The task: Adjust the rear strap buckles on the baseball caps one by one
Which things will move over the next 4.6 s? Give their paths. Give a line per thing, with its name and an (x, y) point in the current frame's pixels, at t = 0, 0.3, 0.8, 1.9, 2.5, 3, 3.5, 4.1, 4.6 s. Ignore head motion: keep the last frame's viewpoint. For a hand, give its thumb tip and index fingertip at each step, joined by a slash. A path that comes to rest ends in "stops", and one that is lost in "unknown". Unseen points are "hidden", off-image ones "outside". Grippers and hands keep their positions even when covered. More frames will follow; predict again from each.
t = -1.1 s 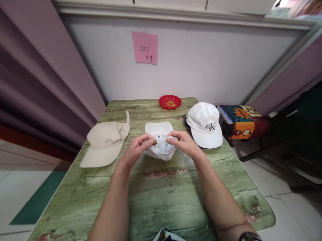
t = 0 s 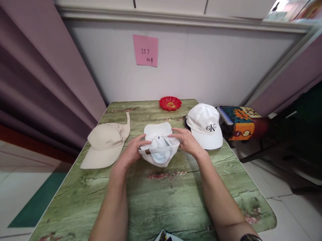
white cap with navy pony logo: (159, 145) (157, 143) (159, 155) (148, 171) (149, 173) (162, 191) (157, 187) (154, 170) (180, 124)
left hand: (148, 149)/(151, 142) (141, 140)/(143, 138) (137, 127)/(154, 124) unknown
right hand: (179, 142)/(169, 137) (175, 136)/(171, 136) (177, 127)/(165, 129) (180, 147)/(157, 144) (181, 152)/(158, 149) (193, 156)/(173, 150) (177, 159)/(161, 163) (186, 196)/(178, 174) (205, 135)/(203, 123)

